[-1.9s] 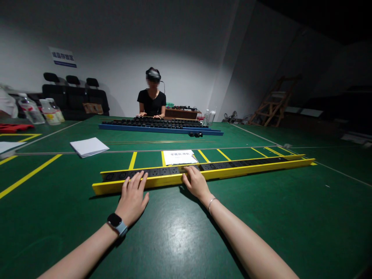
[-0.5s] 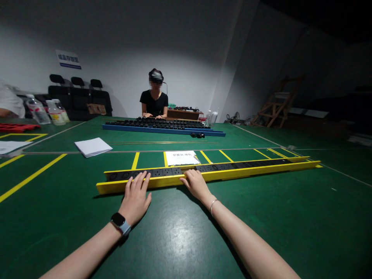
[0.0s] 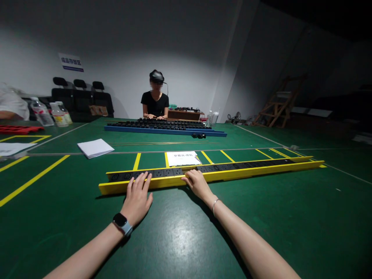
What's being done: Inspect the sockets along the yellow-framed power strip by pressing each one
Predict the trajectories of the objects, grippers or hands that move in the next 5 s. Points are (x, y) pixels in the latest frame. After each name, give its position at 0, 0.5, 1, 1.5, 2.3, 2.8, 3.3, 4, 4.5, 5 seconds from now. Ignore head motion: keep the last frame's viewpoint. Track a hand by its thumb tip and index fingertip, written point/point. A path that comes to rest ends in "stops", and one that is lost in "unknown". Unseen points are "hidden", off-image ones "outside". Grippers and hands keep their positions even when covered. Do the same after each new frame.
yellow-framed power strip: (212, 170) (219, 171) stops
right hand: (182, 178)/(186, 179) (191, 177)/(194, 178) (193, 177)/(195, 178) (183, 183)/(179, 173) (189, 176)/(187, 175) (184, 182)/(181, 175) (187, 180)/(184, 174) (188, 177)/(187, 172) (183, 180)/(185, 176) (184, 178)/(187, 179)

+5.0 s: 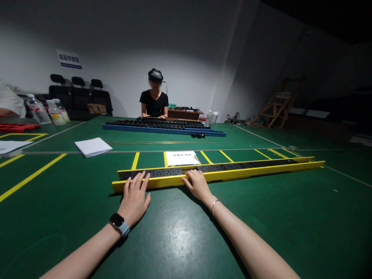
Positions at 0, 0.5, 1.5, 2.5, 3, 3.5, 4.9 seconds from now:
yellow-framed power strip: (220, 171) (220, 171) (220, 171) (220, 171) (225, 170) stops
right hand: (182, 178)/(185, 179) (182, 178)/(185, 178) (182, 178)/(185, 179) (182, 178)/(185, 178) (189, 175)/(191, 176) (188, 178)/(186, 167) (189, 177)/(184, 170)

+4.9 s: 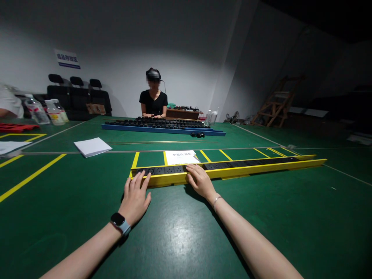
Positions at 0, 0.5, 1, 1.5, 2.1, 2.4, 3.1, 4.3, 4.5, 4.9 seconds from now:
right hand: (190, 176)/(185, 169) (185, 179)/(181, 171) (187, 179)/(184, 173) (186, 180)/(183, 172) (187, 177)/(184, 173) (187, 177)/(184, 174) (186, 176)/(185, 175) (186, 176)/(188, 176) (186, 176)/(189, 175) (186, 175)/(190, 170)

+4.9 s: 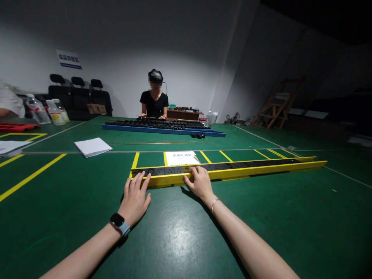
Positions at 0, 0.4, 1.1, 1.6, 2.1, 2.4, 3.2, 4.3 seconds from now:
right hand: (186, 176)/(189, 171) (181, 185)/(176, 172) (184, 182)/(179, 171) (182, 184)/(176, 172) (183, 182)/(178, 173) (185, 180)/(181, 173) (187, 178)/(183, 173) (180, 181)/(177, 173)

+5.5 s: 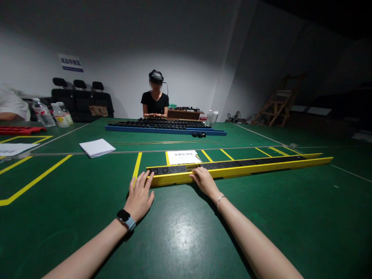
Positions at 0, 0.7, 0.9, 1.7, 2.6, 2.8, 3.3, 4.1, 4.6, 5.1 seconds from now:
right hand: (190, 175)/(192, 175) (194, 176)/(195, 171) (193, 175)/(195, 172) (194, 173)/(196, 173) (191, 175)/(185, 171) (194, 173)/(189, 171) (188, 177)/(185, 169) (192, 173)/(190, 170) stops

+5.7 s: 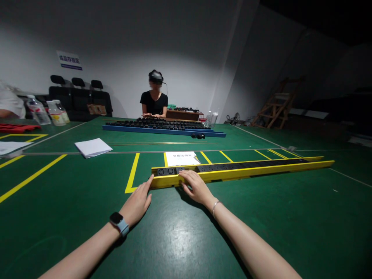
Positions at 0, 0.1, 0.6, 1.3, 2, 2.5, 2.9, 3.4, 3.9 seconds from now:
left hand: (151, 193)/(153, 175) (151, 193)/(153, 175) (151, 193)/(153, 175) (151, 193)/(153, 175) (151, 193)/(150, 176) (150, 190)/(150, 182) (152, 192)/(154, 182) (154, 194)/(156, 184) (154, 196)/(157, 185)
right hand: (184, 184)/(178, 175) (184, 183)/(179, 174) (186, 181)/(182, 173) (187, 177)/(185, 173) (191, 174)/(189, 173) (192, 174)/(190, 172) (186, 179)/(182, 173) (179, 179)/(179, 177) (187, 177)/(187, 175)

